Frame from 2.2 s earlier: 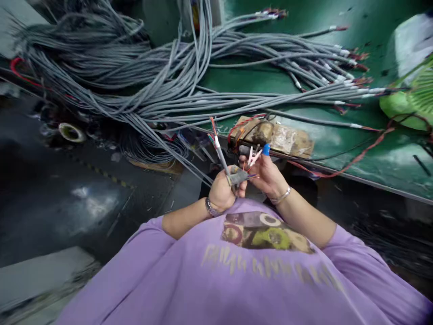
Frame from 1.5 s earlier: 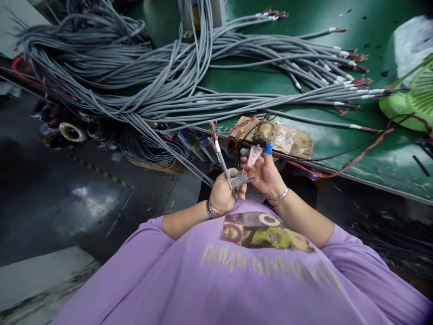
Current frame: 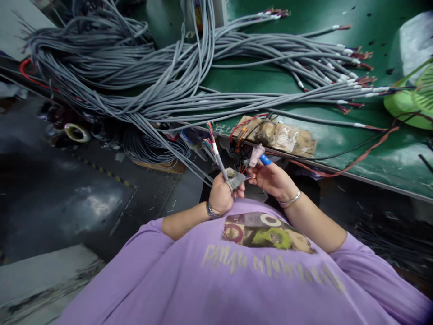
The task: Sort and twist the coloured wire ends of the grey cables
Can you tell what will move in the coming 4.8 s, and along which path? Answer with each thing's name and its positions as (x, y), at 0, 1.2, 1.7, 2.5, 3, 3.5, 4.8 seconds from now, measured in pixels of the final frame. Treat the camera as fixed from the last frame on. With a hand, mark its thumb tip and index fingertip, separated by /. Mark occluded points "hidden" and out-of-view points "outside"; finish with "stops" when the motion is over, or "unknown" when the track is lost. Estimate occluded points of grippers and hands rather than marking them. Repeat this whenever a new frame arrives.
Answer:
bunch of grey cables with coloured wire ends: (221, 163) (234, 164) (220, 164) (216, 164) (229, 166) (218, 164) (228, 159)
left hand: (245, 175)/(237, 179) (252, 181)/(244, 185) (243, 174)/(238, 180) (238, 170)/(235, 175) (249, 179)/(242, 184) (240, 172)/(237, 178) (253, 174)/(246, 180)
right hand: (260, 155)/(252, 165) (247, 175)/(250, 174) (249, 168)/(248, 174) (248, 176)/(249, 175) (239, 172)/(243, 173) (239, 170)/(243, 173) (265, 141)/(252, 154)

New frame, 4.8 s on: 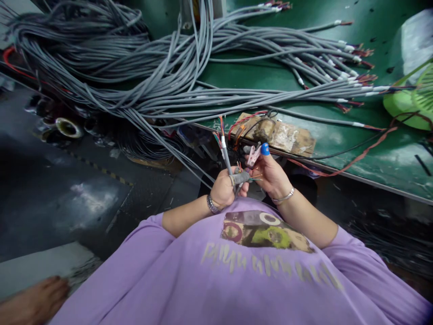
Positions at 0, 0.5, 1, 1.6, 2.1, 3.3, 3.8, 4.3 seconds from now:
bunch of grey cables with coloured wire ends: (226, 158) (221, 158) (222, 158) (217, 163) (223, 163) (239, 174) (246, 166) (235, 171)
left hand: (250, 173)/(243, 179) (248, 173)/(241, 178) (247, 171)/(241, 176) (245, 174)/(239, 178) (247, 171)/(244, 177) (255, 185)/(248, 185) unknown
right hand: (264, 140)/(250, 153) (261, 142)/(251, 153) (264, 135)/(251, 150) (265, 138)/(249, 154) (261, 139)/(249, 154) (251, 181)/(256, 175) (256, 182)/(263, 176) (242, 181)/(252, 180)

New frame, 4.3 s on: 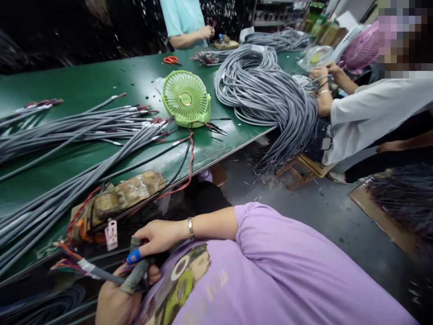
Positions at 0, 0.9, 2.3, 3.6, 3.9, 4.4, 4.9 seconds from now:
bunch of grey cables with coloured wire ends: (105, 275) (98, 280) (85, 288) (78, 279) (76, 281) (69, 293) (75, 284)
right hand: (130, 269)/(142, 252) (121, 269)/(132, 255) (115, 264)/(134, 254) (97, 227)/(115, 239) (97, 229)/(116, 239) (104, 219)/(113, 243) (106, 221)/(114, 239)

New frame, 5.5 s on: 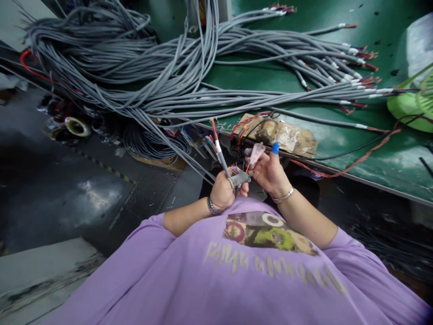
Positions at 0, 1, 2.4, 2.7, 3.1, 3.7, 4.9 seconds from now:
bunch of grey cables with coloured wire ends: (222, 160) (222, 159) (237, 172) (224, 165) (222, 165) (223, 159) (220, 167)
left hand: (250, 173)/(244, 179) (248, 167)/(244, 173) (255, 183)/(248, 189) (247, 176)/(246, 183) (245, 174)/(243, 180) (249, 169)/(246, 175) (244, 168)/(240, 174)
right hand: (276, 139)/(253, 154) (268, 139)/(252, 152) (249, 173)/(253, 174) (251, 172)/(254, 173) (247, 174)/(252, 177) (261, 147)/(252, 161) (265, 142)/(254, 157)

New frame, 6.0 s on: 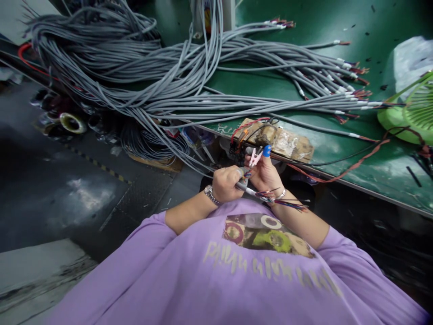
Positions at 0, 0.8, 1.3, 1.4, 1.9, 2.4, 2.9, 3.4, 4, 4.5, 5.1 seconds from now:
bunch of grey cables with coloured wire ends: (238, 185) (267, 203) (215, 164) (214, 164) (217, 167) (229, 168) (232, 170) (235, 169) (217, 162) (227, 170) (248, 192)
left hand: (246, 182)/(244, 179) (263, 199)/(263, 197) (237, 173)/(232, 179) (236, 173)/(232, 179) (240, 175)/(235, 181) (249, 165)/(241, 168) (248, 172)/(242, 171) (250, 171)/(243, 172) (239, 172)/(234, 176) (243, 174)/(247, 177) (253, 200)/(252, 200)
right hand: (266, 140)/(253, 154) (269, 166)/(265, 175) (249, 185)/(247, 179) (246, 186)/(243, 179) (258, 168)/(264, 173) (267, 142)/(252, 154) (268, 142)/(254, 155) (267, 142)/(253, 153) (271, 151)/(258, 162) (261, 174)/(258, 178) (265, 188)/(264, 186)

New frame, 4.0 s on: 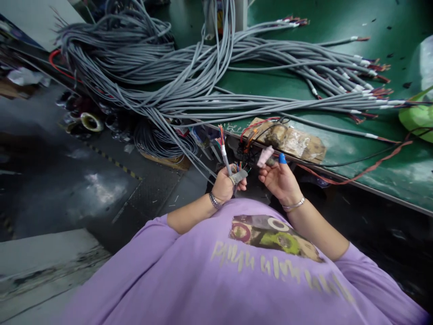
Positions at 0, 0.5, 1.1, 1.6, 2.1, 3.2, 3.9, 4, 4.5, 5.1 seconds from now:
bunch of grey cables with coloured wire ends: (226, 161) (235, 168) (256, 191) (243, 175) (225, 162) (235, 166) (240, 170) stops
left hand: (247, 171)/(242, 175) (251, 173)/(255, 176) (261, 199)/(260, 200) (262, 188)/(251, 186) (247, 169)/(241, 175) (254, 176)/(248, 183) (258, 180)/(252, 191) (257, 180)/(252, 191) (260, 183)/(253, 192) (260, 185)/(249, 190)
right hand: (281, 150)/(267, 162) (270, 173)/(266, 177) (274, 187)/(273, 186) (259, 180)/(260, 180) (255, 177)/(262, 183) (259, 172)/(262, 175) (263, 169)/(267, 173) (263, 170)/(265, 174) (254, 177)/(256, 178) (265, 168)/(258, 172)

